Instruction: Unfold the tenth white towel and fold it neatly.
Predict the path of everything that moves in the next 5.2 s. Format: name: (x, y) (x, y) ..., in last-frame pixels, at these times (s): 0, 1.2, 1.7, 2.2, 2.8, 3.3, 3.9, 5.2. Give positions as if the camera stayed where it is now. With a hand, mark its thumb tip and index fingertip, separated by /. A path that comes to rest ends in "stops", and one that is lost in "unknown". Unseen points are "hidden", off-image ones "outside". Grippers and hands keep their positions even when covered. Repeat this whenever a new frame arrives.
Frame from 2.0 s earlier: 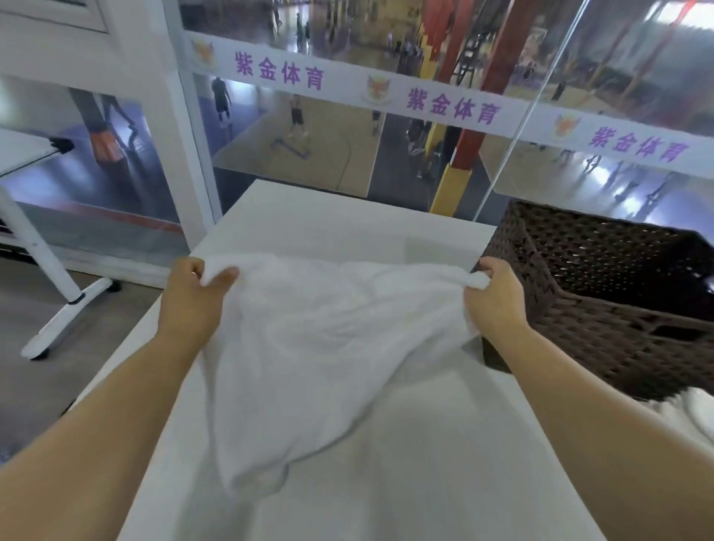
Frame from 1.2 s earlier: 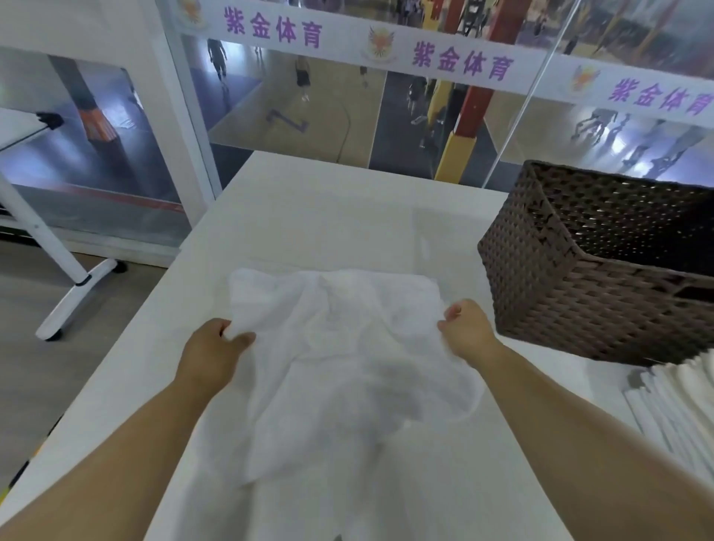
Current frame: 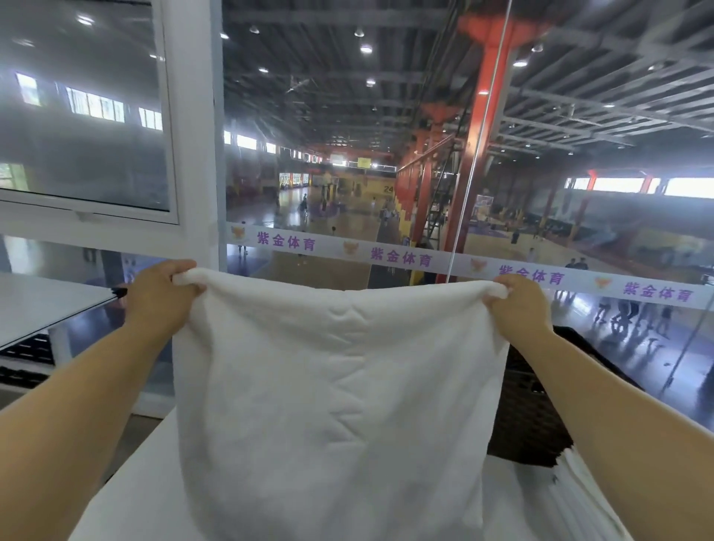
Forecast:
white towel: (338, 413) (298, 430) (298, 475) (303, 458) (311, 460) (314, 444) (317, 449) (320, 444)
left hand: (201, 281)/(197, 265) (205, 452)/(194, 456) (217, 469)/(205, 478) (252, 415)/(247, 420) (277, 406)/(274, 403) (285, 390)/(282, 391) (286, 396)/(285, 397) (250, 356)/(254, 356)
right hand: (492, 291)/(489, 284) (396, 466)/(400, 461) (381, 482)/(390, 483) (367, 430)/(373, 435) (361, 415)/(366, 409) (366, 398)/(372, 397) (366, 405)/(369, 401) (403, 359)/(406, 362)

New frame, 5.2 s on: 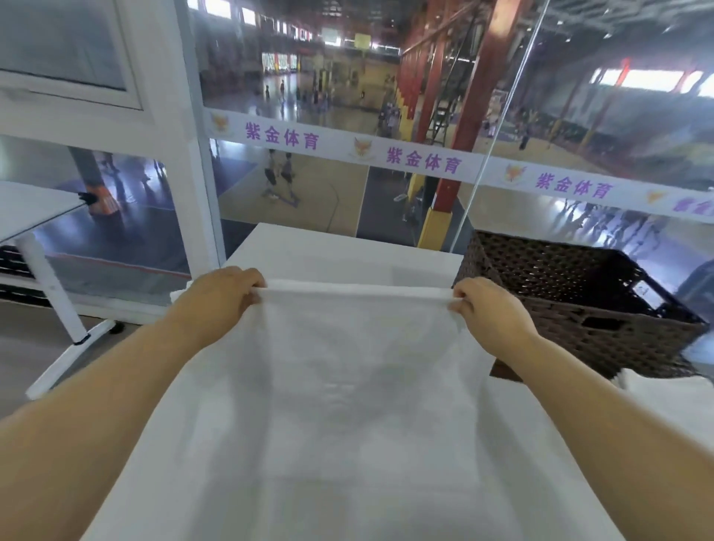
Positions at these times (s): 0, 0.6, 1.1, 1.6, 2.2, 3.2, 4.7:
white towel: (351, 396) (357, 358) (342, 234) (326, 338) (321, 413) (323, 395) (340, 371)
left hand: (256, 291)/(260, 290) (254, 205)/(267, 215) (263, 159)/(275, 168) (235, 368)/(246, 370) (229, 390)/(227, 393) (290, 368)/(298, 356) (306, 422)/(310, 407)
right hand: (453, 296)/(455, 299) (491, 254)/(493, 269) (444, 191)/(444, 208) (408, 377)/(414, 389) (409, 399)/(415, 407) (365, 385)/(371, 373) (355, 429)/(366, 396)

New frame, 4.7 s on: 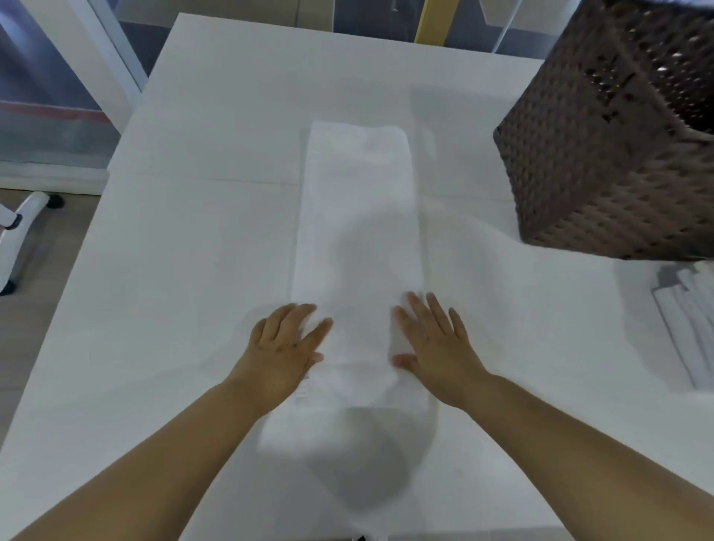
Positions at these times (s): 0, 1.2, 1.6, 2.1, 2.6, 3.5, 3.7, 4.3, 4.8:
white towel: (357, 273) (405, 397) (421, 402) (398, 310) (388, 286) (388, 272) (386, 273) (426, 327) (518, 363)
left hand: (320, 351)/(321, 325) outside/(364, 532) outside/(373, 456) (353, 275)/(344, 275) (338, 233)/(324, 251) (381, 270)/(356, 215) (367, 266)/(344, 224) (400, 330)/(384, 283) (489, 359)/(479, 318)
right hand: (388, 352)/(396, 302) (474, 540)/(454, 493) (504, 407)/(527, 437) (449, 264)/(457, 256) (424, 214)/(430, 234) (399, 280)/(406, 216) (407, 272)/(419, 221) (461, 346)/(475, 297) (563, 381)/(569, 325)

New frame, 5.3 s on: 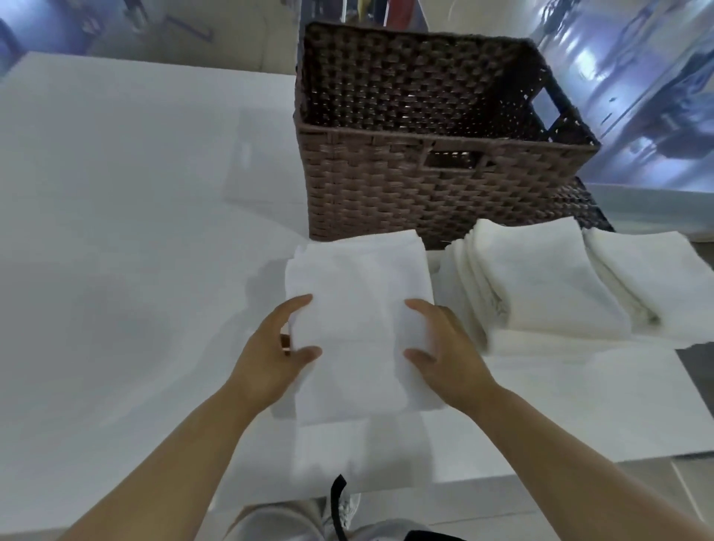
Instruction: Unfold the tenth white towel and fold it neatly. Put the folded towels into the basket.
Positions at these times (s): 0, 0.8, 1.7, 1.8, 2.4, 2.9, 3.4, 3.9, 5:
white towel: (361, 327) (410, 41) (418, 82) (410, 94) (288, 137) (329, 176) stops
stack of folded cream towels: (541, 284) (541, 284) (541, 284) (541, 284) (541, 284) (541, 284) (541, 284) (509, 286) (490, 304)
left hand: (320, 347)/(315, 295) (340, 14)/outside (300, 94)/(294, 71) (293, 96)/(287, 69) (207, 97)/(211, 97) (230, 80)/(217, 65) (360, 122)/(347, 107) (533, 261)/(497, 251) (516, 287)/(477, 258)
right hand: (409, 348)/(406, 299) (480, 39)/outside (457, 36)/outside (448, 54)/(402, 20) (312, 112)/(288, 71) (327, 122)/(318, 98) (481, 131)/(477, 97) (600, 272)/(599, 236) (565, 301)/(578, 281)

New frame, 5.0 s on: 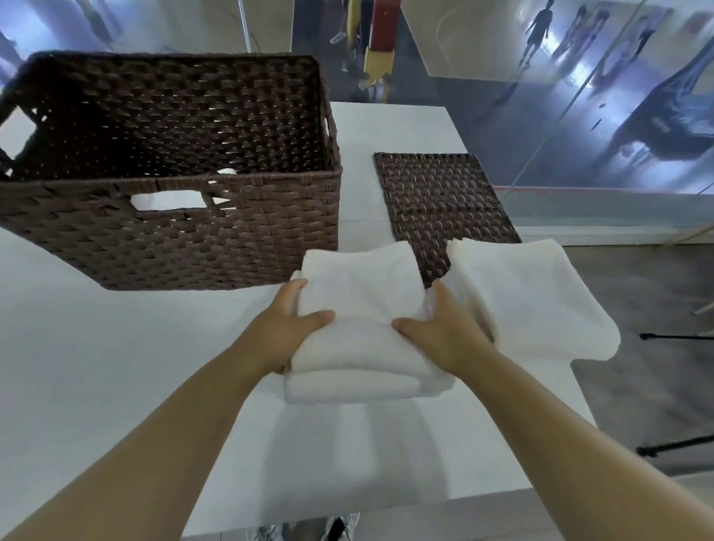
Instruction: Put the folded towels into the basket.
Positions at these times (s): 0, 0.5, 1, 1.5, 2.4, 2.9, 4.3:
stack of folded cream towels: (363, 321) (356, 321) (352, 355) (350, 368) (358, 378) (360, 357) (79, 69)
left hand: (334, 307)/(309, 275) (325, 306)/(302, 277) (325, 339)/(311, 370) (317, 353)/(320, 387) (339, 373)/(328, 390) (321, 360)/(338, 334) (45, 52)/(39, 51)
right hand: (395, 319)/(424, 296) (389, 314)/(414, 315) (377, 349)/(396, 362) (388, 353)/(383, 363) (393, 375)/(388, 384) (402, 377)/(400, 341) (125, 72)/(169, 76)

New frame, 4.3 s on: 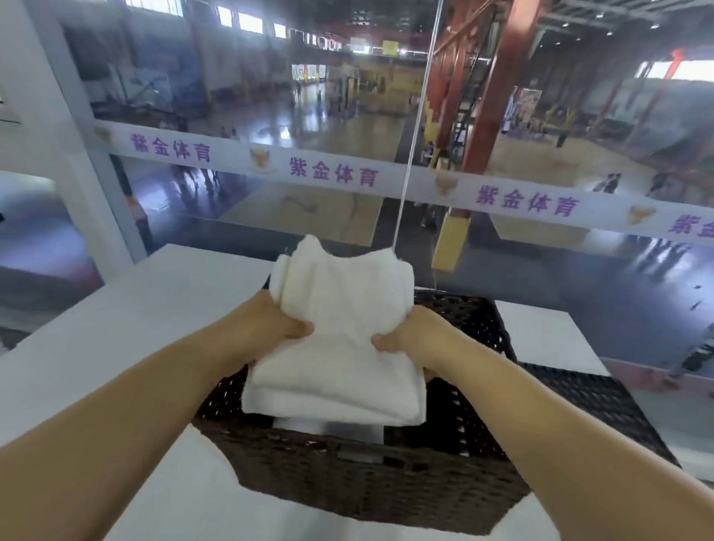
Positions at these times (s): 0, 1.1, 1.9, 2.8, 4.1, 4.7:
stack of folded cream towels: (338, 335) (313, 386) (316, 392) stops
stack of folded white towels: hidden hidden outside outside outside (315, 343)
left hand: (326, 328)/(306, 308) (274, 367)/(291, 357) (374, 446)/(369, 418) outside (516, 505)/(496, 393) (284, 345)/(280, 310)
right hand: (367, 335)/(386, 326) (338, 403)/(339, 363) (472, 490)/(471, 435) outside outside (344, 364)/(364, 324)

